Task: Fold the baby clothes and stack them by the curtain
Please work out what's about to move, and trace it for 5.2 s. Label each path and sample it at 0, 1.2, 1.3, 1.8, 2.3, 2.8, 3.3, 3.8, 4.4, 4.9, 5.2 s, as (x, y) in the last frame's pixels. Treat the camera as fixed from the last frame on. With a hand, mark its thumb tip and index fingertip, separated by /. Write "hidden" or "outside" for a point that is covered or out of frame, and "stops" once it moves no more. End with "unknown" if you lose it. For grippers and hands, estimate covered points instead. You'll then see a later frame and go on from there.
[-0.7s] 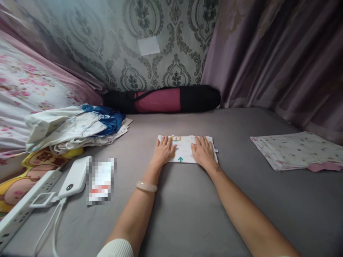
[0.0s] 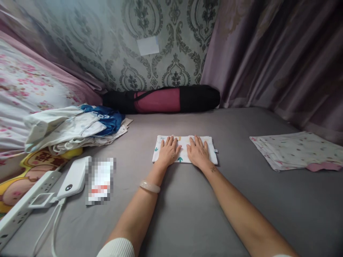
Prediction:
left hand: (180, 146)/(177, 139) (159, 141)/(162, 140) (157, 139)/(159, 140) (144, 135)/(145, 145) (144, 135)/(145, 145) (144, 136)/(146, 145) (144, 136)/(147, 145) (145, 136)/(148, 145) (146, 136)/(150, 145) (153, 135)/(156, 145) (160, 137)/(161, 145)
right hand: (188, 146)/(190, 138) (175, 146)/(177, 138) (175, 146)/(177, 138) (166, 145)/(169, 137) (163, 144)/(166, 137) (159, 146)/(162, 138) (152, 147)/(156, 140) (156, 145)/(159, 137) (161, 146)/(163, 138) (166, 147)/(168, 139) (173, 146)/(175, 138)

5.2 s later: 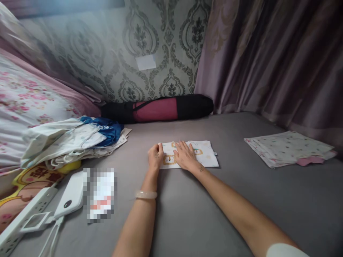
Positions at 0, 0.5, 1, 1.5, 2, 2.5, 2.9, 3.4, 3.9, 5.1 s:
folded white lion-print baby garment: (188, 154) (188, 154) (188, 154) (188, 154) (188, 154) (188, 154) (186, 155) (186, 154) (186, 140) (188, 158)
left hand: (161, 144)/(163, 151) (169, 150)/(169, 151) (180, 153)/(175, 145) (174, 150)/(168, 145) (179, 151)/(176, 144) (181, 152)/(180, 146) (171, 145)/(171, 145) (169, 147)/(170, 143) (165, 129)/(166, 126) (171, 169)/(174, 170)
right hand: (175, 151)/(175, 144) (180, 153)/(179, 145) (186, 151)/(187, 144) (195, 147)/(202, 142) (189, 149)/(192, 142) (186, 151)/(187, 144) (192, 144)/(194, 142) (196, 146)/(195, 144) (202, 130)/(200, 128) (211, 166)/(205, 166)

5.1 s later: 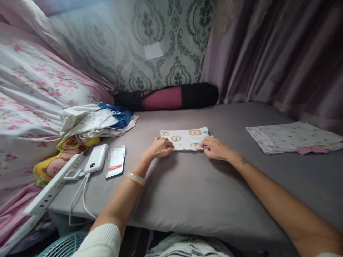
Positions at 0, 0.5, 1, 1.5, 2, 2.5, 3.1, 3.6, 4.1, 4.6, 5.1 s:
left hand: (170, 148)/(174, 150) (183, 135)/(182, 128) (182, 135)/(180, 129) (180, 135)/(177, 131) (175, 134)/(170, 130) (175, 133)/(171, 132) (168, 131)/(169, 129) (162, 128)/(162, 123) (165, 130)/(165, 126) (174, 135)/(174, 133) (178, 136)/(176, 133)
right hand: (206, 148)/(201, 148) (185, 137)/(183, 130) (187, 136)/(186, 130) (190, 136)/(189, 131) (197, 134)/(201, 130) (192, 135)/(193, 131) (178, 137)/(180, 132) (166, 140)/(166, 131) (169, 138)/(169, 132) (177, 138)/(178, 133) (184, 137)/(185, 132)

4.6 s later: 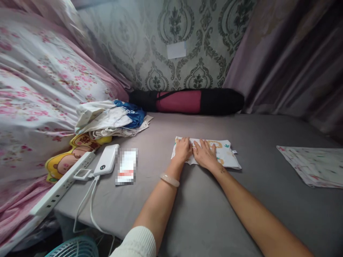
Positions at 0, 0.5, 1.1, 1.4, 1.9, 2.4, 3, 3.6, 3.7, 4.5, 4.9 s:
folded white lion-print baby garment: (205, 152) (205, 152) (205, 152) (205, 152) (205, 152) (208, 154) (204, 154) (221, 154) (242, 156) outside outside
left hand: (191, 144)/(190, 142) (195, 146)/(192, 142) (197, 148)/(193, 143) (199, 147)/(195, 140) (198, 148)/(193, 141) (192, 148)/(190, 145) (180, 146)/(176, 150) (196, 137)/(191, 138) (215, 136)/(209, 138) (321, 152)/(310, 154) (312, 159)/(307, 161)
right hand: (194, 149)/(194, 142) (202, 148)/(202, 142) (204, 150)/(204, 143) (213, 147)/(215, 141) (213, 148)/(215, 142) (224, 148)/(222, 141) (228, 154)/(228, 155) (239, 158)/(240, 159) (260, 159)/(261, 160) outside outside

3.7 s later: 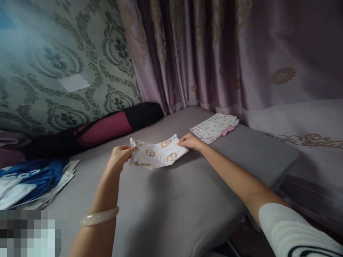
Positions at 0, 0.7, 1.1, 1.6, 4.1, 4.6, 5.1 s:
folded white lion-print baby garment: (156, 153) (214, 118) (215, 120) (211, 126) hidden hidden hidden
white baby shirt with blue trim: (12, 193) hidden hidden hidden hidden outside outside
left hand: (138, 148)/(136, 151) (201, 123)/(198, 126) (202, 128)/(201, 130) (200, 133)/(199, 135) unknown
right hand: (179, 145)/(181, 144) (229, 105)/(229, 107) (230, 109)/(232, 109) (225, 115)/(226, 114) unknown

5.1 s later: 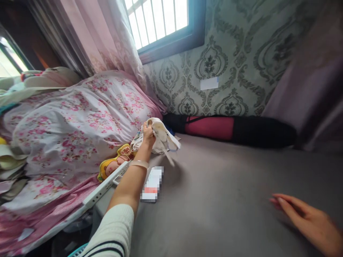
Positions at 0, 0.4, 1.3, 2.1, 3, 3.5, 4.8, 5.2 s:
white baby shirt with blue trim: (161, 134) (200, 155) (269, 183) (270, 185) (300, 200) (277, 214) (260, 190) (277, 202)
left hand: (151, 119)/(151, 121) (198, 127)/(196, 130) (258, 166)/(261, 162) (265, 164)/(258, 168) (236, 165)/(241, 165) (243, 155)/(241, 147) (237, 142)/(229, 144) (241, 149)/(233, 149)
right hand: (274, 198)/(271, 196) (240, 166)/(236, 164) (283, 163)/(273, 160) (286, 157)/(283, 159) outside/(342, 174) outside (328, 167)/(318, 165) (334, 173)/(324, 168)

